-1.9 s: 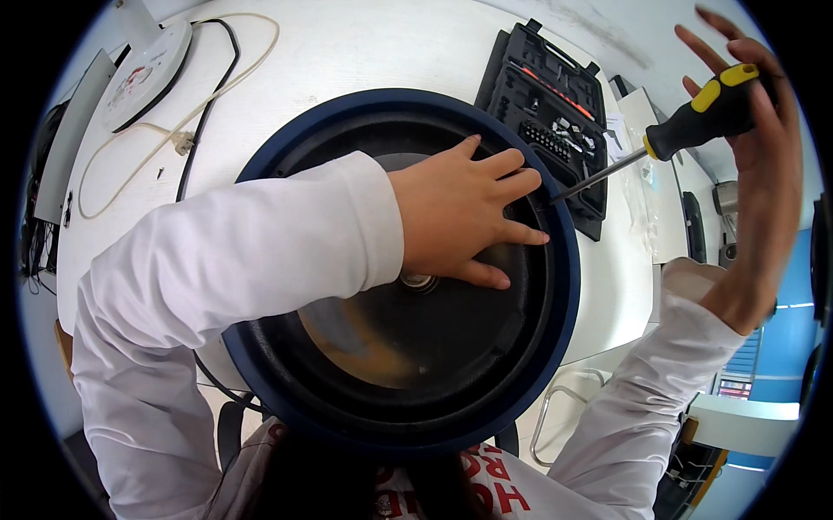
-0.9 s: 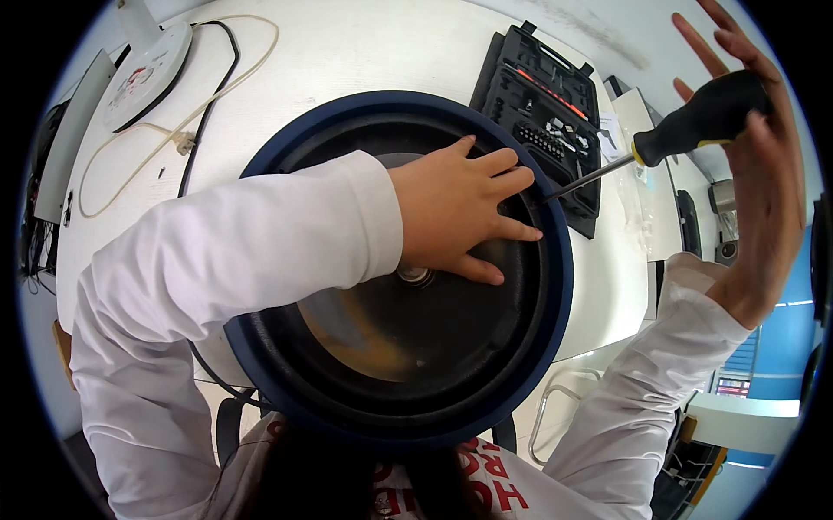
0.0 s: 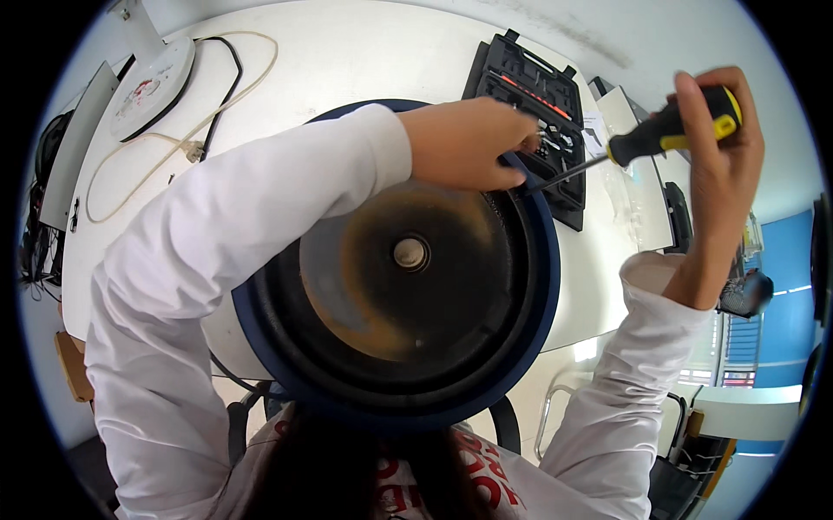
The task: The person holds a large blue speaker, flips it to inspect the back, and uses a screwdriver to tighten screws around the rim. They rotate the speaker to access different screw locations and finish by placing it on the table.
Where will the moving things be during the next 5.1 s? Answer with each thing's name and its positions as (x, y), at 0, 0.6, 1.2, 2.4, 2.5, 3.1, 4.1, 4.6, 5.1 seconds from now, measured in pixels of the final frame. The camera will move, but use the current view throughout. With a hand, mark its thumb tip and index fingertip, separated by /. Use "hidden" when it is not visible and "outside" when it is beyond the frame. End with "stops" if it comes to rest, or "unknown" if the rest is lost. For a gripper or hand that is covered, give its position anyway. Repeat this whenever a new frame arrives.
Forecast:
black and yellow screwdriver: (640, 142) (628, 114) (654, 129) (645, 124) (651, 126) (638, 113) (654, 153) (657, 144) (640, 125)
left hand: (521, 189)/(530, 155) (639, 167)/(606, 165) (667, 180)/(647, 171) (650, 174)/(619, 155) (652, 178)/(622, 157) (642, 163)/(627, 170) (672, 199)/(660, 172) (666, 199)/(651, 194) (647, 181)/(630, 169)
right hand: (667, 80)/(685, 88) (684, 105)/(653, 36) (702, 125)/(685, 75) (693, 85)/(671, 28) (692, 94)/(674, 35) (713, 52)/(686, 21) (688, 107)/(692, 98) (694, 136)/(692, 97) (700, 108)/(687, 38)

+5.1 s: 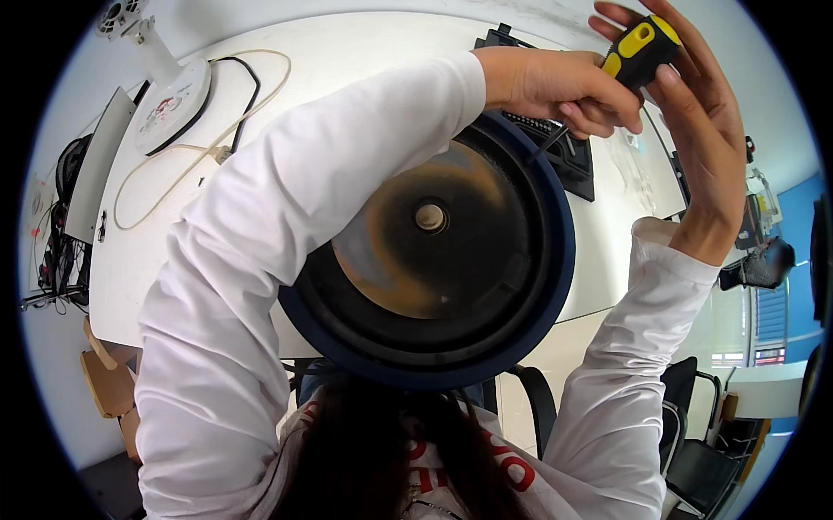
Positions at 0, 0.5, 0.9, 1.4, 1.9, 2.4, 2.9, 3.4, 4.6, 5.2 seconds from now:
black and yellow screwdriver: (620, 73) (626, 78) (682, 124) (693, 176) (673, 228) (603, 231) (569, 234) (584, 233) (566, 224) (654, 201)
small dark screw: (202, 181) (202, 181) (202, 181) (213, 196) (232, 220) (270, 263) (274, 273) (276, 260) (360, 222) (487, 190)
left hand: (641, 127)/(622, 118) (658, 123)/(647, 109) (663, 168)/(655, 154) (209, 152)/(206, 141) (203, 185)/(204, 181) (282, 281)/(269, 257) (287, 279)/(277, 256) (292, 279)/(274, 251) (309, 270)/(291, 228) (318, 248)/(312, 179)
right hand: (655, 38)/outside (630, 62)/(660, 25) (654, 100)/(658, 41) (749, 205)/(740, 167) (744, 267)/(738, 222) (707, 295)/(691, 205) (690, 289)/(673, 202) (694, 292)/(678, 205) (664, 253)/(648, 196) (719, 239)/(708, 184)

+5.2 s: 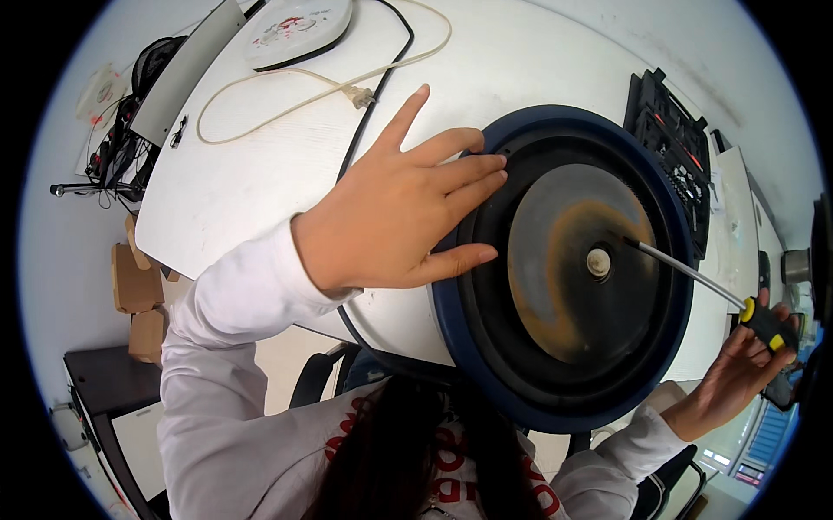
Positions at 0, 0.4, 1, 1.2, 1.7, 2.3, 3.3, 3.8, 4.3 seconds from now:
black and yellow screwdriver: (748, 311) (725, 194) (686, 138) (647, 88) (579, 31) (591, 25) (591, 14) (598, 31) (616, 17)
small dark screw: (621, 238) (544, 162) (525, 154) (513, 151) (523, 144) hidden hidden hidden hidden
left hand: (484, 254)/(493, 173) (476, 247)/(488, 182) (468, 240)/(492, 184) (469, 237)/(491, 184) (473, 234)/(489, 183) (480, 224)/(494, 172) outside (662, 32)/(630, 18) (672, 55)/(642, 43)
right hand: (778, 365)/(787, 314) (799, 236)/(791, 182) (765, 143)/(741, 96) (730, 70)/(691, 32) outside unknown

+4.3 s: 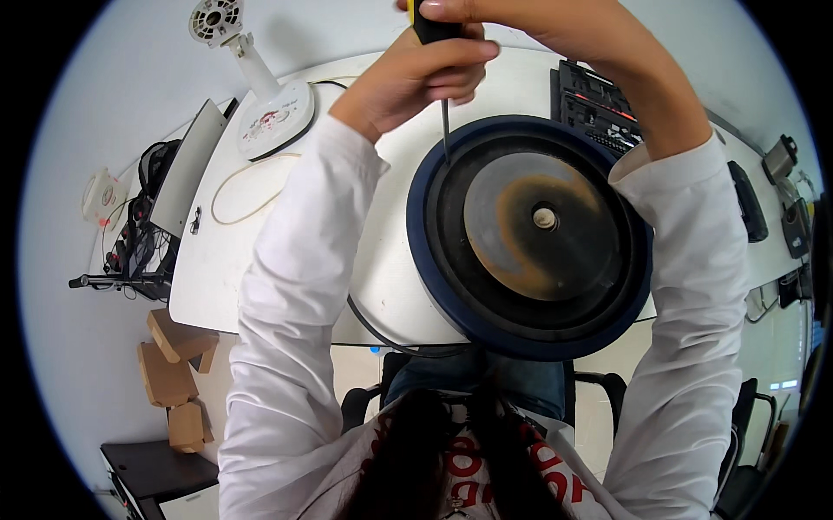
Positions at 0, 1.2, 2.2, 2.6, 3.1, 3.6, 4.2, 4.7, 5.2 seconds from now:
black and yellow screwdriver: (440, 55) (441, 60) (446, 54) (454, 70) (430, 66) (448, 64) (454, 65) (412, 73) (423, 61)
left hand: (487, 51)/(475, 55) (482, 62)/(466, 66) (488, 58)/(463, 65) (486, 51)/(476, 56) (473, 83)/(443, 85) (492, 54)/(475, 70) (490, 65)/(472, 82) (437, 80)/(408, 95) (447, 70)/(414, 81)
right hand: (416, 4)/outside (416, 10)/outside (385, 14)/outside outside/(442, 0) (446, 26)/outside (432, 11)/outside (440, 12)/outside (427, 44)/outside (380, 14)/outside

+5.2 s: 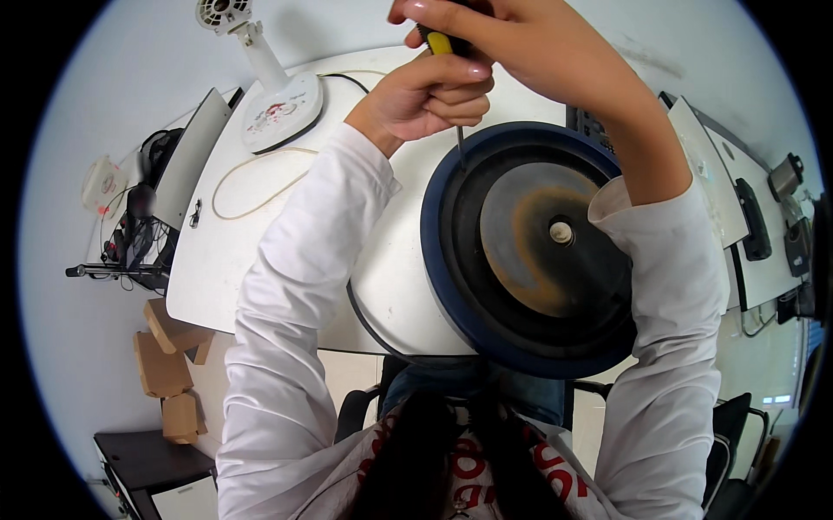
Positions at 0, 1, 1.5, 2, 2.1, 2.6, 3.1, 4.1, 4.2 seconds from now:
black and yellow screwdriver: (450, 60) (479, 66) (465, 88) (459, 54) (445, 68) (439, 29) (435, 111) (509, 469) (517, 470)
left hand: (473, 70)/(435, 79) (523, 80)/(517, 82) (510, 61)/(502, 74) (489, 24)/(482, 46) outside (443, 38)/(432, 35) (430, 112)/(424, 113) (502, 474)/(512, 458) (506, 473)/(514, 458)
right hand: (410, 2)/outside (472, 4)/outside (431, 20)/outside (435, 26)/outside (394, 59)/outside (265, 387)/(263, 371) (339, 310)/(345, 288) (494, 497)/(542, 430) (497, 497)/(537, 433)

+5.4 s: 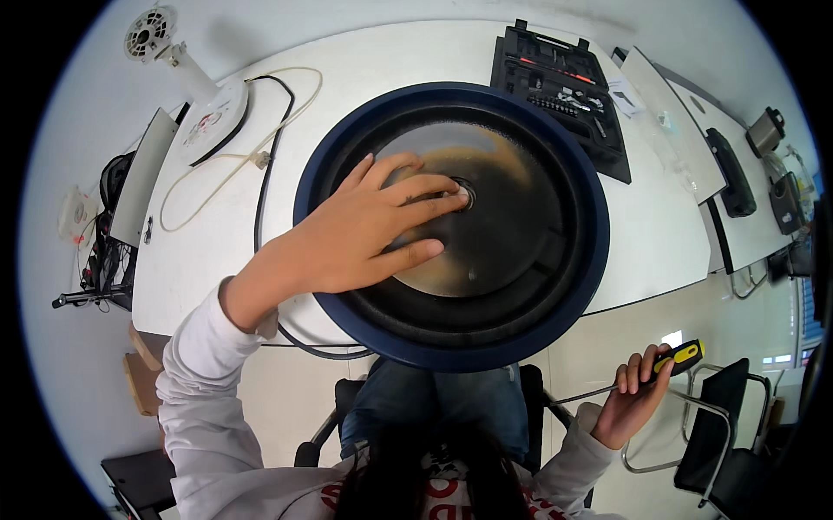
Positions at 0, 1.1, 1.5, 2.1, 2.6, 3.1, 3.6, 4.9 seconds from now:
black and yellow screwdriver: (646, 373) (633, 349) (628, 336) (630, 337) (630, 340) (631, 344) (639, 353) (599, 263)
left hand: (433, 246)/(457, 199) (434, 249)/(459, 204) (439, 253)/(460, 207) (428, 217)/(450, 193) (438, 218)/(455, 196) (438, 218)/(447, 194) (425, 197)/(446, 168) (442, 192)/(467, 128)
right hand: (672, 362)/(662, 346) (657, 338)/(645, 324) (648, 326)/(634, 314) (648, 327)/(636, 316) (650, 330)/(638, 318) (653, 332)/(642, 321) (660, 340)/(649, 330) (577, 252)/(577, 248)

